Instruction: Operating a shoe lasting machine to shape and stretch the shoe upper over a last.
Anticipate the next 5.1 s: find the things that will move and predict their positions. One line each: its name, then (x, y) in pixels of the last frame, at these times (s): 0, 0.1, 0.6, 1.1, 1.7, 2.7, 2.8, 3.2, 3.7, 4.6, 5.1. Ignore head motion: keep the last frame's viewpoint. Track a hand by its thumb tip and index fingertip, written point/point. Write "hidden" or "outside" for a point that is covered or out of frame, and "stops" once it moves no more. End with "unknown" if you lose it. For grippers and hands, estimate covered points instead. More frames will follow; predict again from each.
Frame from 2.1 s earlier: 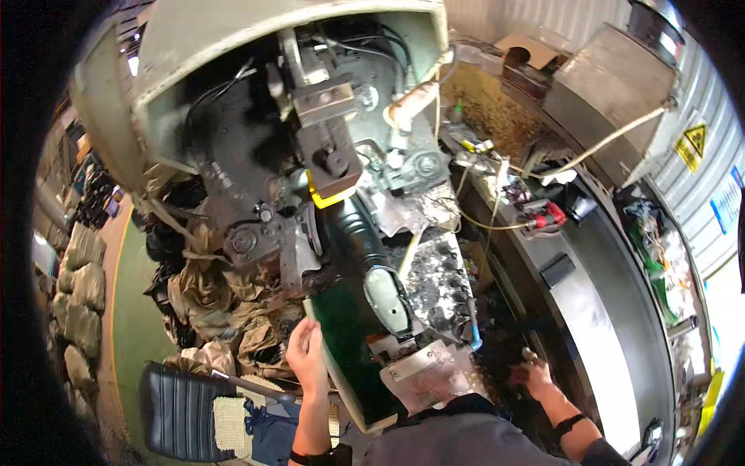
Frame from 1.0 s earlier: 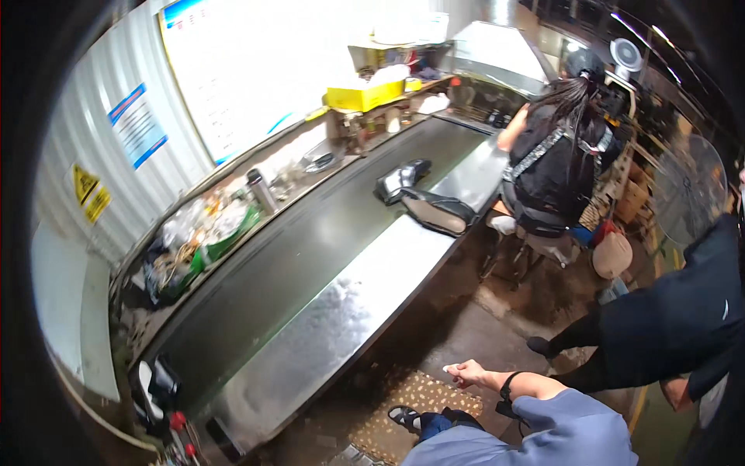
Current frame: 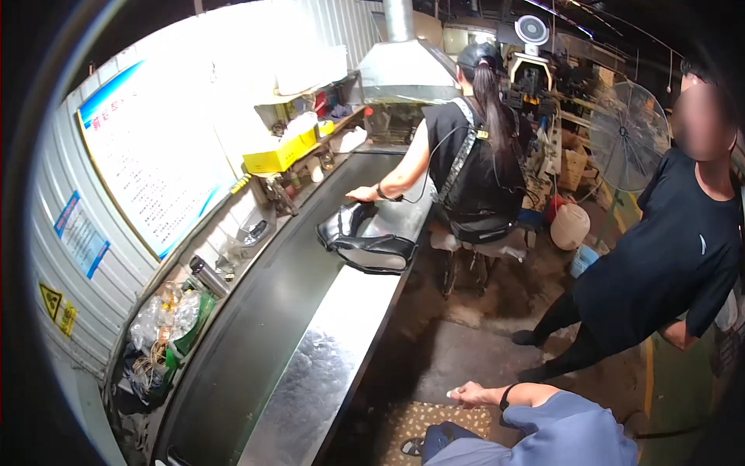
black leather shoe on a last: hidden hidden hidden hidden hidden outside outside (273, 390) (276, 278) stops
black leather shoe upper: (184, 464) (184, 464) (184, 464) (184, 464) (184, 464) (184, 464) (184, 464) (184, 464) (184, 464) (184, 464) (253, 439)
right hand: (448, 394)/(455, 402) (448, 400)/(456, 405) (481, 414)/(475, 404) (466, 417)/(459, 407) outside/(349, 459) outside outside (262, 364)/(246, 328) (278, 324)/(273, 307) (335, 420)/(324, 405) (267, 413)/(284, 394)

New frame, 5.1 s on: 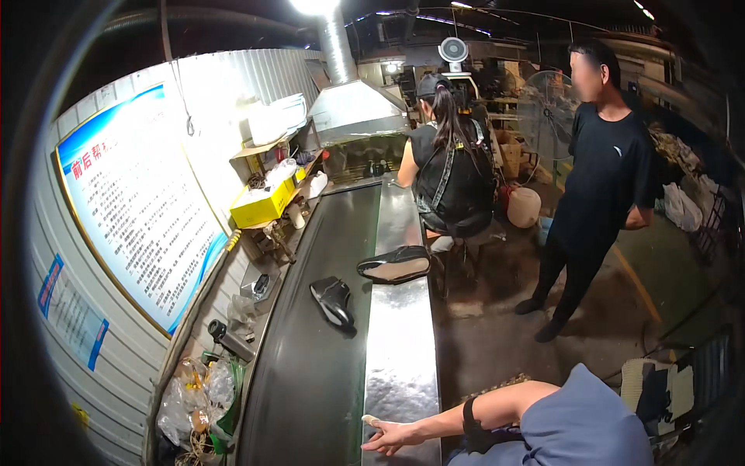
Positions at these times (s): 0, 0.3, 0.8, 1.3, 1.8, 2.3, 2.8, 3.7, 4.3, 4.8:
black leather shoe upper: outside (373, 451) (389, 434) (398, 421) (419, 430) (404, 448) outside outside outside outside
green shoe last: hidden hidden hidden outside outside outside hidden hidden (459, 456) outside
left hand: outside outside outside outside (422, 448)/(404, 444) (419, 449)/(400, 446) outside outside outside outside
right hand: (369, 444)/(369, 423) (371, 431)/(383, 406) (397, 397)/(389, 378) (408, 382)/(399, 374) (422, 405)/(394, 385) (417, 411)/(403, 392) (459, 441)/(432, 429) (473, 451)/(431, 437) (473, 449)/(434, 443) outside

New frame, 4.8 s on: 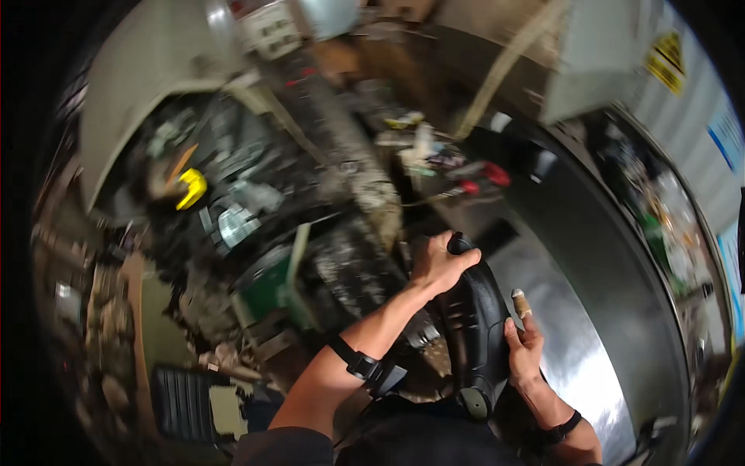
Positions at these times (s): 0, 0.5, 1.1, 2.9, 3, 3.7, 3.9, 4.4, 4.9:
black leather shoe upper: (475, 320) (250, 285) (245, 253) (262, 263) (262, 263) (262, 263) (262, 263) (237, 257) (230, 262)
green shoe last: (474, 402) (277, 349) (250, 291) (234, 303) (234, 303) (234, 303) (234, 303) (233, 291) (236, 301)
left hand: (472, 252)/(459, 248) (206, 283)/(227, 281) (229, 268)/(241, 259) (287, 380)/(286, 379) (292, 380)/(291, 378) (262, 371)/(258, 368) (235, 334)/(234, 327) (259, 291)/(216, 274) (222, 295)/(219, 288)
right hand: (504, 322)/(508, 307) (281, 282)/(279, 282) (261, 252)/(259, 247) (385, 257)/(400, 250) (386, 258)/(400, 249) (418, 278)/(422, 279) (388, 249)/(394, 238) (318, 278)/(320, 262) (316, 274)/(319, 262)

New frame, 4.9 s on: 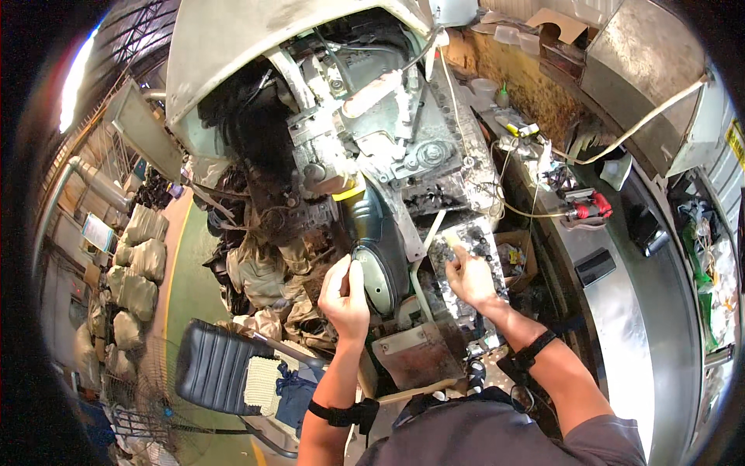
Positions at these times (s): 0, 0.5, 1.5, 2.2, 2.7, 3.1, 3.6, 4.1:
black leather shoe upper: (372, 231) (372, 231) (372, 231) (356, 231) (350, 319) (395, 332) (568, 369) (674, 438)
green shoe last: (375, 280) (375, 280) (375, 280) (367, 270) (448, 308) (520, 337) (596, 364) hidden
left hand: (352, 267)/(347, 258) (333, 229)/(347, 228) (345, 253)/(369, 233) (344, 292)/(351, 279) (322, 272)/(316, 256) (364, 289)/(374, 280) (522, 302)/(535, 304) (529, 321)/(523, 320)
right hand: (449, 265)/(453, 253) (452, 262)/(455, 254) (455, 262)/(461, 252) (368, 294)/(391, 247) (430, 383)/(416, 321) (494, 428)/(502, 359) (590, 392)/(629, 354) (674, 445)/(661, 463)

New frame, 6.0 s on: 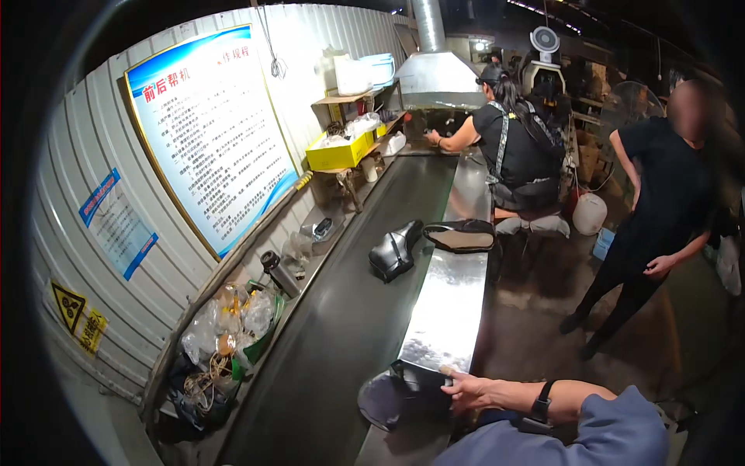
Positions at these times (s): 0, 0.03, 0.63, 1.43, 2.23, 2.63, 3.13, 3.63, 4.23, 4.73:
black leather shoe upper: (403, 396) (403, 398) (415, 379) (405, 430) (432, 443) (448, 461) outside hidden hidden hidden
green shoe last: hidden hidden (387, 440) (449, 426) (476, 425) (514, 442) outside hidden hidden outside
left hand: outside outside (445, 441)/(445, 427) (344, 442)/(347, 444) (378, 442)/(377, 449) outside unknown
right hand: (439, 388)/(439, 373) (438, 391)/(439, 374) (448, 357)/(439, 352) (459, 443)/(443, 389) (483, 433)/(451, 410) (441, 448)/(426, 435) unknown

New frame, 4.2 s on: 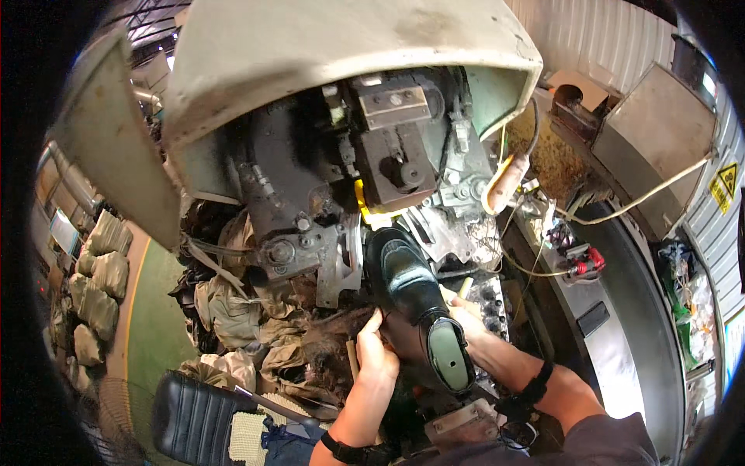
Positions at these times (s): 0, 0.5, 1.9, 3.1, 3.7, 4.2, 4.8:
black leather shoe upper: (410, 291) (404, 297) (407, 297) (413, 293) (426, 291) (421, 295) (419, 298)
green shoe last: (448, 355) (440, 367) (446, 366) (449, 365) (469, 353) (468, 355) (467, 360)
left hand: (375, 307)/(389, 301) (372, 307)/(381, 304) (373, 305)/(383, 312) (353, 321)/(362, 321) (315, 378)/(312, 370) (387, 313)/(397, 311) (370, 297)/(383, 297)
right hand: (432, 303)/(431, 288) (426, 292)/(437, 278) (433, 295)/(443, 282) (441, 289)/(450, 283) (443, 288)/(435, 292) (448, 294)/(437, 287) (443, 298)/(429, 291)

